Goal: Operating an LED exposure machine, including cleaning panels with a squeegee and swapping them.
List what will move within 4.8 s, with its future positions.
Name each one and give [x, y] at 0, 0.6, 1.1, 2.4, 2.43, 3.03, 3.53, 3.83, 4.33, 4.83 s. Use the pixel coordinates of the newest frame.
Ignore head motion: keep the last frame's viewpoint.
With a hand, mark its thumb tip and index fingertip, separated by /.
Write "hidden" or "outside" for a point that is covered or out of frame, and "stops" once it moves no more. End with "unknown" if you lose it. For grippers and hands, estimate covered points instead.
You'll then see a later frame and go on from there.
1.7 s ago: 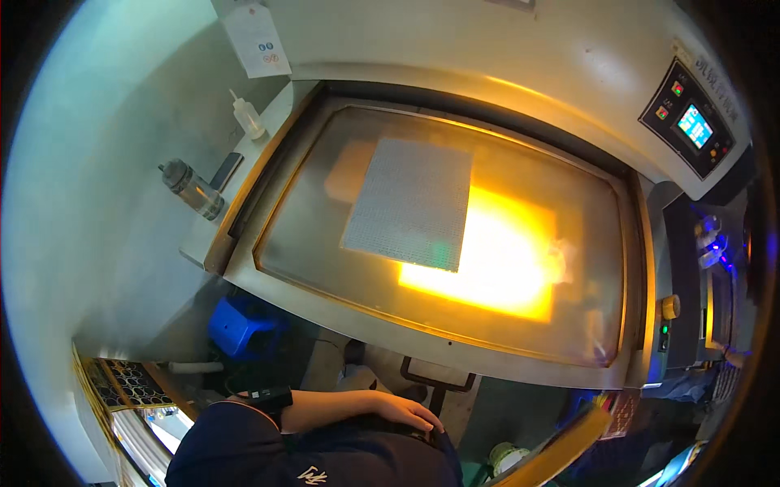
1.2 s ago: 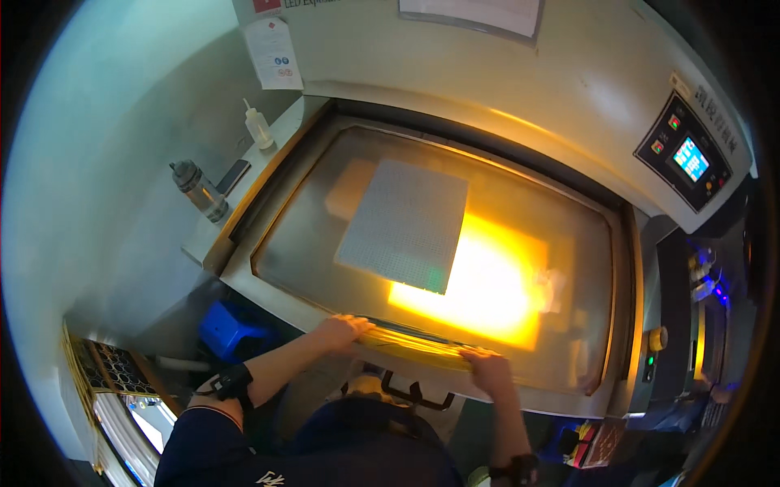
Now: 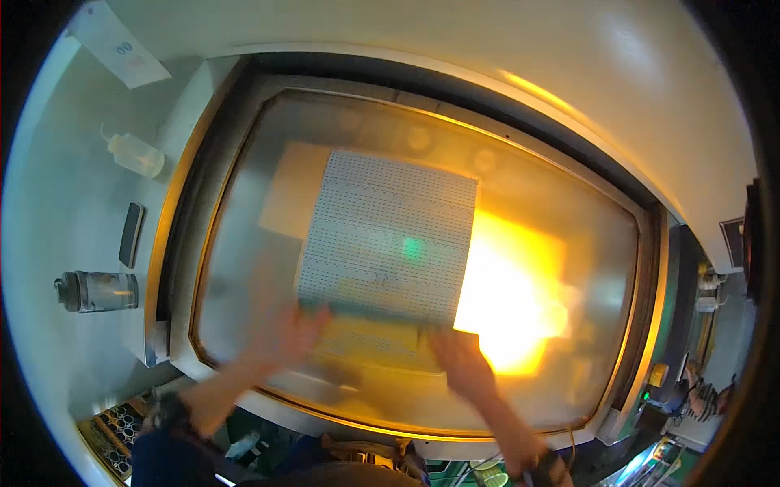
yellow squeegee with blue-green edge: [375, 338] [445, 155] [419, 366] [410, 413] [400, 412] [406, 191] [381, 439] [378, 462] [359, 397] [353, 379]
left hand: [308, 334]/[315, 313] [386, 156]/[405, 133] [326, 348]/[347, 323] [345, 410]/[366, 385] [333, 406]/[353, 381] [325, 238]/[335, 217] [300, 427]/[325, 407] [299, 471]/[315, 449] [306, 401]/[324, 384] [309, 401]/[318, 381]
right hand: [439, 353]/[424, 328] [510, 186]/[496, 160] [466, 365]/[451, 344] [486, 438]/[495, 407] [467, 441]/[473, 411] [410, 475]/[417, 453] outside outside outside outside

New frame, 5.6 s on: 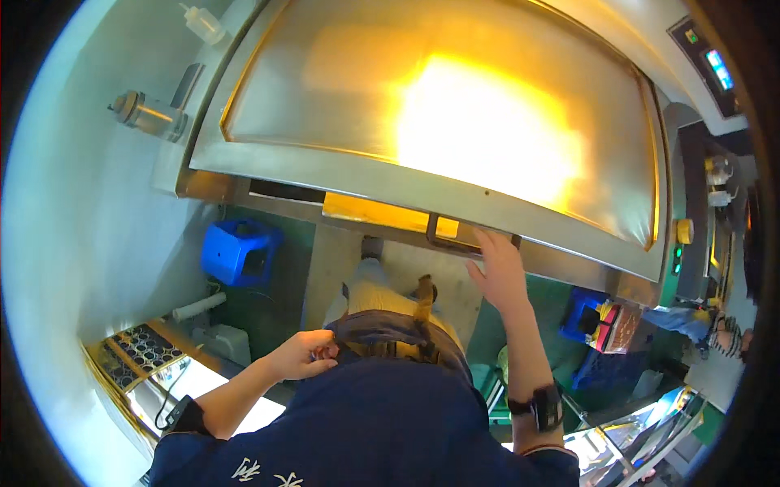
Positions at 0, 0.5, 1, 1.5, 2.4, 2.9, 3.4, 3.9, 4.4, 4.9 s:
metal-framed glass exposure tray with black handle: [445, 103] [413, 128] [457, 149] stops
left hand: [335, 365]/[332, 354] [352, 372]/[344, 358] [292, 382]/[297, 378] [278, 415]/[284, 416] [385, 344]/[397, 318] [402, 380]/[413, 359] [411, 385]/[420, 354] [414, 394]/[426, 364] [422, 386]/[420, 370] [417, 387]/[419, 376]
right hand: [474, 257]/[482, 239] [453, 290]/[462, 272] [485, 379]/[486, 374] [459, 451]/[461, 450] [422, 364]/[432, 350] [432, 378]/[444, 366] [416, 386]/[430, 380] [426, 384]/[434, 372] [421, 404]/[417, 388] [407, 408]/[417, 390]

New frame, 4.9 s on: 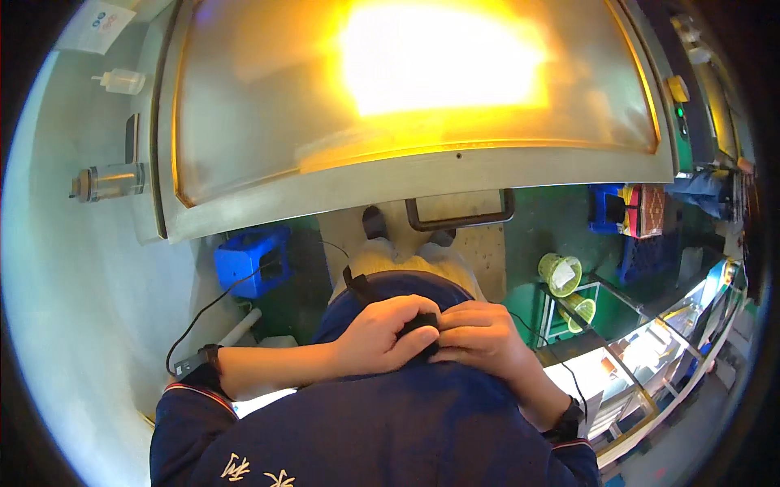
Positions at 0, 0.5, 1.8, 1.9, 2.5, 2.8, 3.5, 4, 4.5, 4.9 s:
left hand: [432, 329]/[434, 315] [418, 328]/[427, 308] [345, 293]/[334, 285] [356, 300]/[361, 314] [338, 210]/[370, 223] [222, 203]/[257, 217] [414, 317]/[393, 307] [419, 333]/[405, 316] [419, 346]/[397, 338] [420, 343]/[424, 341]
right hand: [434, 356]/[436, 332] [433, 331]/[434, 315] [440, 333]/[441, 325] [440, 335]/[440, 326] [436, 329]/[439, 325] [437, 326]/[441, 323] [429, 337]/[432, 328] [432, 344]/[433, 334] [433, 346]/[431, 338] [424, 337]/[436, 329]

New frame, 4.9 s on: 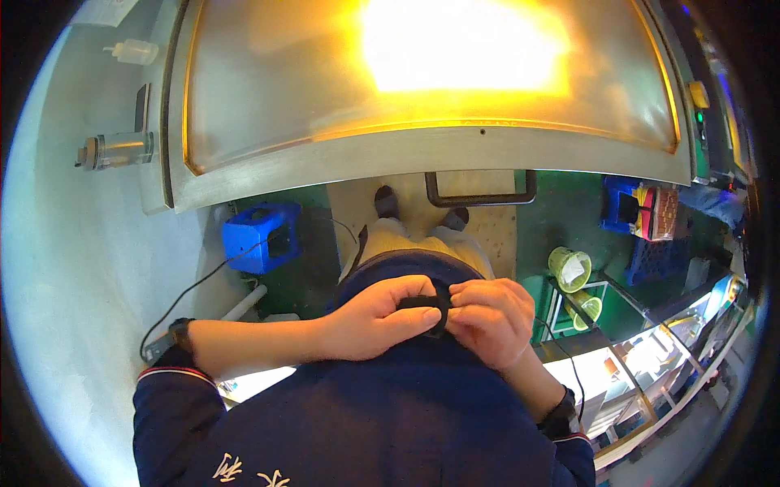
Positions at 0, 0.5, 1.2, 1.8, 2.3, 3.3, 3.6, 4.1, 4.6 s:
left hand: [435, 323]/[439, 321] [413, 273]/[426, 297] [405, 256]/[422, 293] [388, 231]/[424, 260] [359, 212]/[394, 232] [304, 218]/[303, 211] [319, 262]/[322, 219] [345, 246]/[350, 213] [348, 232]/[358, 225]
right hand: [439, 317]/[453, 308] [415, 309]/[439, 301] [418, 336]/[419, 313] [398, 305]/[414, 296] [357, 296]/[373, 282] [321, 251]/[335, 242] [325, 238]/[333, 230] [338, 258]/[356, 221] [332, 263]/[354, 215]

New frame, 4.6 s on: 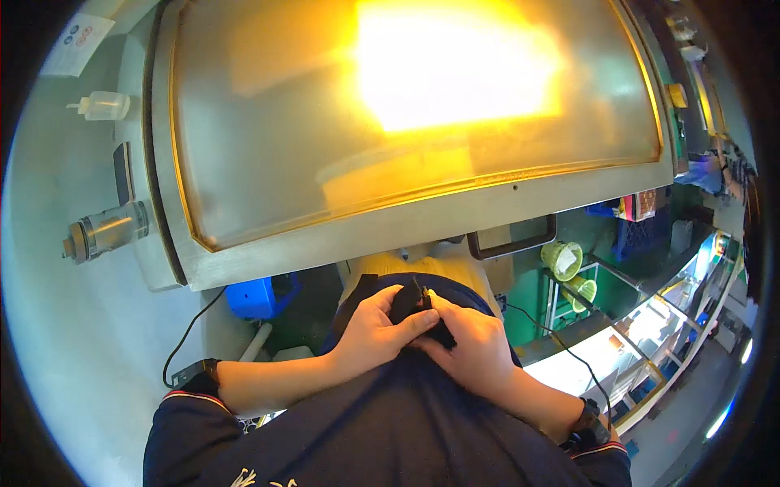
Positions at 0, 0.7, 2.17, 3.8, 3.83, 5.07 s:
left hand: [431, 315]/[429, 301] [426, 302]/[426, 301] [396, 336]/[403, 322] [414, 329]/[403, 335] [414, 329]/[403, 335] [413, 320]/[411, 342]
right hand: [414, 341]/[430, 297] [410, 355]/[423, 305] [401, 359]/[413, 332] [421, 362]/[427, 336] stops

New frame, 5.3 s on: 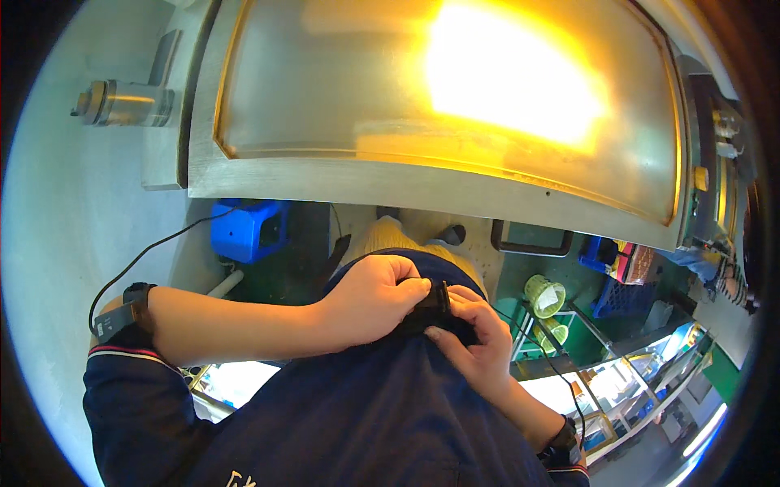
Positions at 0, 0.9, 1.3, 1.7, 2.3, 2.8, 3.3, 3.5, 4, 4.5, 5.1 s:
left hand: [427, 284]/[416, 303] [437, 307]/[424, 302] [433, 315]/[426, 312] [430, 309]/[422, 322] [440, 316]/[433, 302] [437, 312]/[456, 285] [436, 307]/[447, 292] [426, 317]/[439, 300] [431, 313]/[448, 303] [425, 313]/[441, 298] [422, 323]/[424, 314]

